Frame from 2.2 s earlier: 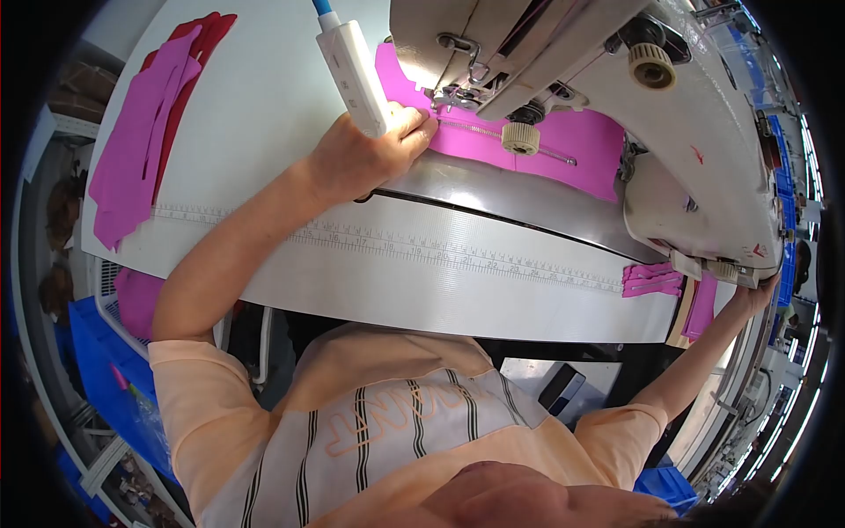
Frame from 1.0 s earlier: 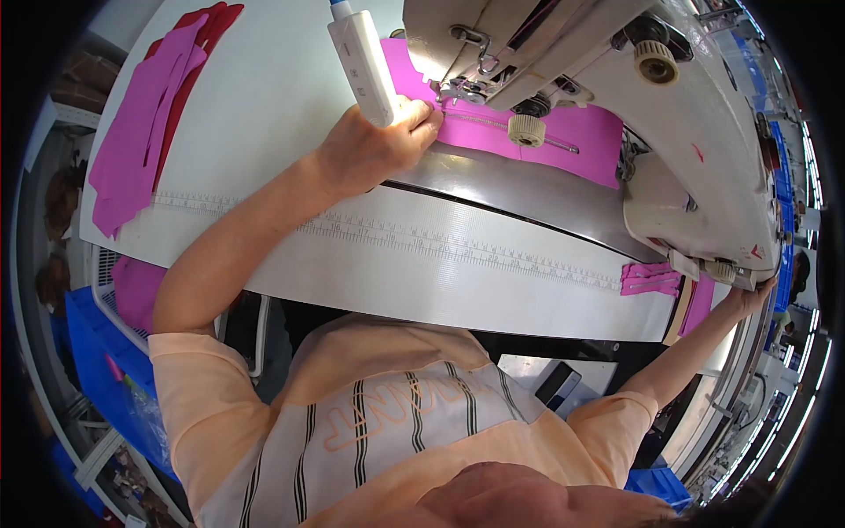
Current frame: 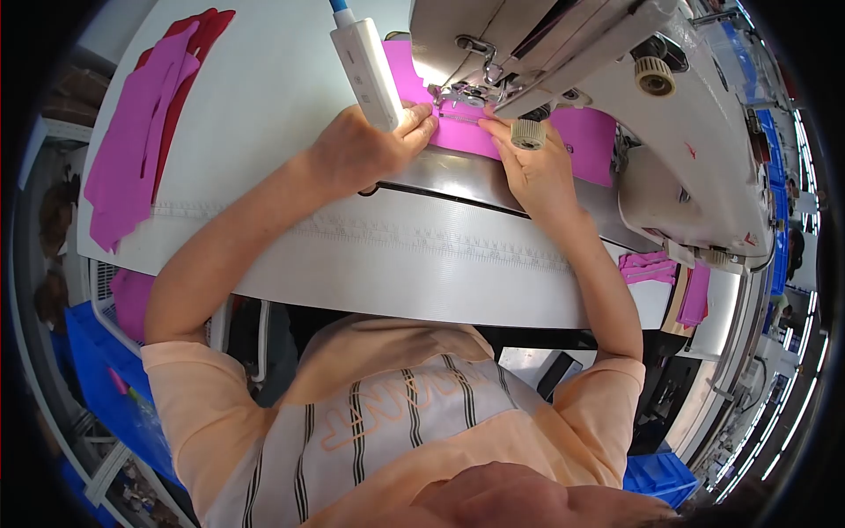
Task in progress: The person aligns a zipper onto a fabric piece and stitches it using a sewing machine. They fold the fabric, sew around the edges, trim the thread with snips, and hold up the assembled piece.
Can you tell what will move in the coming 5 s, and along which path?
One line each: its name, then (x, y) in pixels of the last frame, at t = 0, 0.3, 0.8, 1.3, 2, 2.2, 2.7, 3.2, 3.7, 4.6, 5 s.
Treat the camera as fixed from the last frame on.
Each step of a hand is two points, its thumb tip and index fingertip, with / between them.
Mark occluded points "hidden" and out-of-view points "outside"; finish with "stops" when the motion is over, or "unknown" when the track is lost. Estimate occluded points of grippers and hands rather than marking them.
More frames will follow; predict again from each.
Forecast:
pink fabric panel with zipper: (502, 135) (503, 132) (503, 134) (504, 133) (506, 131) (505, 130) (504, 128) (504, 129) (504, 134) (476, 216) (477, 214)
left hand: (396, 137)/(429, 117) (404, 141)/(426, 123) (406, 138)/(425, 124) (406, 143)/(427, 127) (393, 144)/(425, 125) (396, 143)/(427, 125) (399, 135)/(427, 120) (410, 131)/(428, 117) (411, 127)/(430, 114) (425, 170)/(428, 124) (434, 177)/(433, 131)
right hand: (498, 145)/(487, 129) (476, 138)/(451, 118) (476, 144)/(447, 119) (474, 143)/(444, 121) (474, 141)/(445, 118) (475, 141)/(446, 118) (476, 137)/(443, 112) (482, 134)/(445, 108) (568, 167)/(567, 148) (578, 267)/(607, 232) (778, 227)/(770, 225)

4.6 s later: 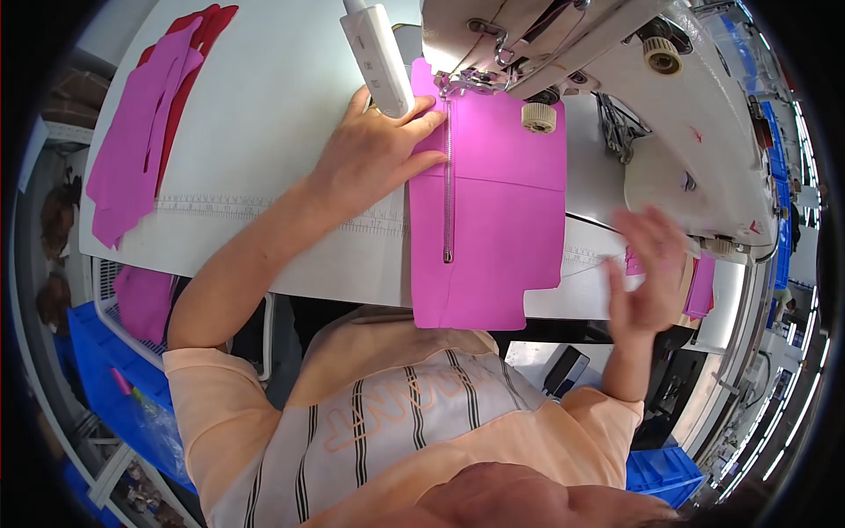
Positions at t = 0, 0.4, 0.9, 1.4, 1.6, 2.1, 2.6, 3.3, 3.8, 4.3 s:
right hand: (591, 254)/(618, 218) (782, 219)/(774, 218) (787, 238)/(770, 229) (781, 234)/(771, 227) (778, 243)/(771, 232) (773, 256)/(769, 240) (769, 256)/(767, 238) (777, 245)/(770, 232) stops

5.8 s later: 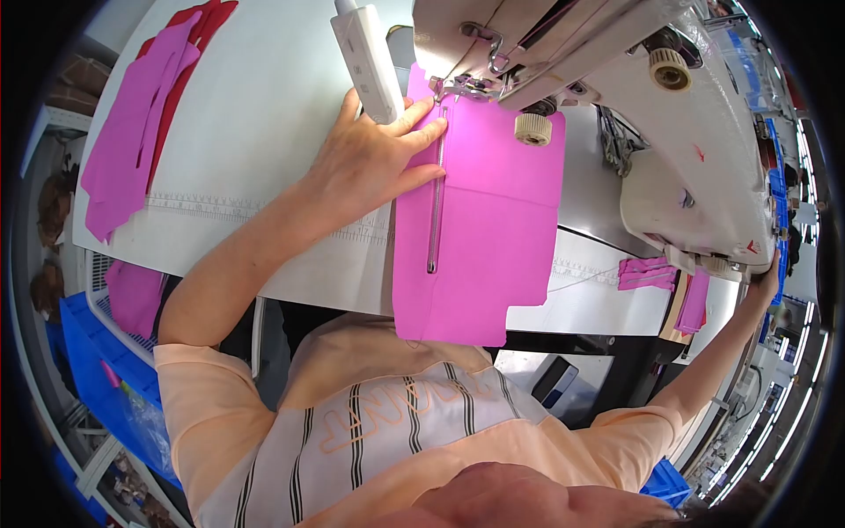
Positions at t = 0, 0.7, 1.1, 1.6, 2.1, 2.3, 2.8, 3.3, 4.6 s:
left hand: (426, 168)/(439, 122) (427, 170)/(436, 123) (419, 168)/(431, 120) (425, 169)/(440, 124) (424, 170)/(437, 126) (424, 170)/(437, 126) (425, 166)/(439, 122) (422, 162)/(439, 121) (355, 279)/(377, 220)
right hand: (774, 249)/(766, 240) (740, 284)/(751, 279) (532, 136)/(533, 137) (538, 138)/(536, 140) (536, 138)/(536, 142) (536, 137)/(536, 141) (538, 136)/(537, 139) (546, 135)/(553, 114) (478, 344)/(481, 280)

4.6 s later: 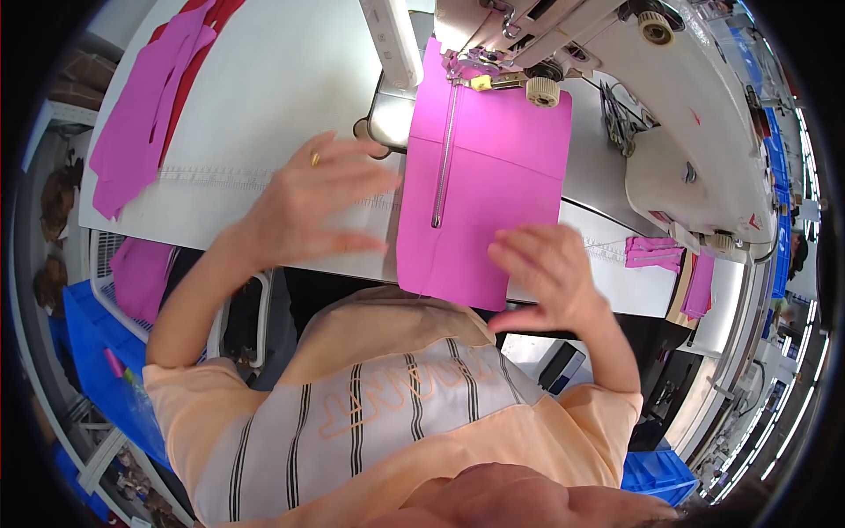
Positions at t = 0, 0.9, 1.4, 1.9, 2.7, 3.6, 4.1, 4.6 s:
pink fabric panel with zipper: (483, 180) (483, 167) (487, 176) (478, 161) (476, 177) (476, 181) (479, 176) (480, 174)
left hand: (368, 243)/(392, 184) (451, 227)/(430, 206) (433, 251)/(442, 221) (427, 287)/(419, 239) (409, 289)/(419, 247) (419, 154)/(428, 127) (429, 140)/(437, 120) (432, 143)/(439, 119)
right hand: (490, 311)/(493, 243) (467, 296)/(474, 251) (476, 299)/(483, 259) (473, 153)/(466, 116) (460, 262)/(442, 226) (451, 263)/(427, 227) (453, 262)/(427, 224) (459, 264)/(431, 225)

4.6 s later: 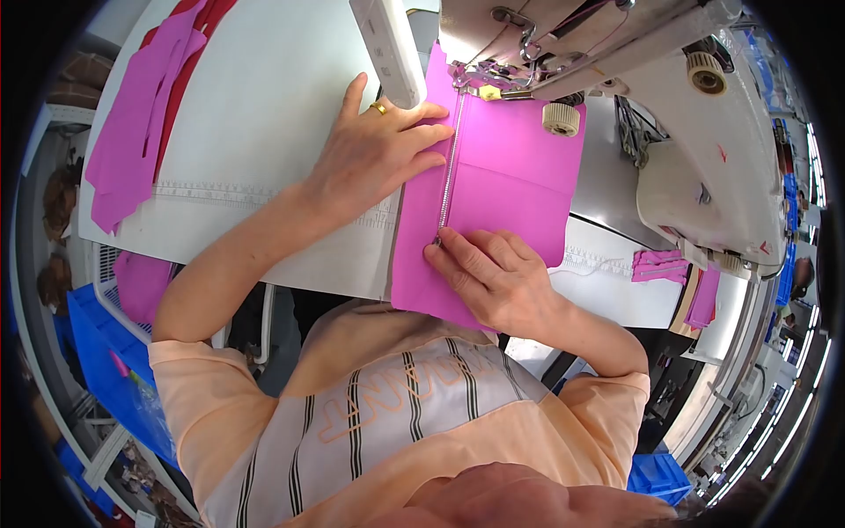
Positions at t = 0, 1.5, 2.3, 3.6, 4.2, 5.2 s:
pink fabric panel with zipper: (488, 193) (487, 184) (486, 176) (484, 158) (485, 148) (487, 140)
left hand: (439, 158)/(445, 132) (432, 151)/(452, 133) (429, 155)/(446, 133) (440, 146)/(450, 117) (445, 150)/(448, 116) (436, 138)/(447, 113)
right hand: (465, 285)/(436, 247) (466, 277)/(438, 241) (466, 263)/(441, 229) (467, 247)/(440, 213) (468, 232)/(441, 200) (468, 217)/(443, 183)

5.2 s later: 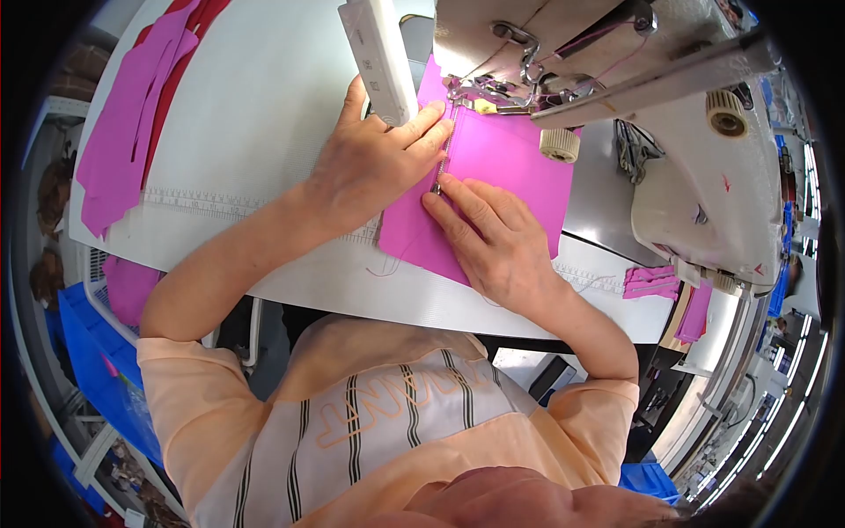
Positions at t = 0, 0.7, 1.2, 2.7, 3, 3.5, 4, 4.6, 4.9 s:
pink fabric panel with zipper: (481, 156) (481, 155) (483, 155) (484, 149) (483, 146) (484, 145) stops
right hand: (458, 235)/(433, 200) (456, 235)/(435, 199) (456, 233)/(435, 201) (457, 226)/(436, 192) (458, 223)/(437, 190) (460, 222)/(442, 187) (461, 218)/(442, 183) unknown

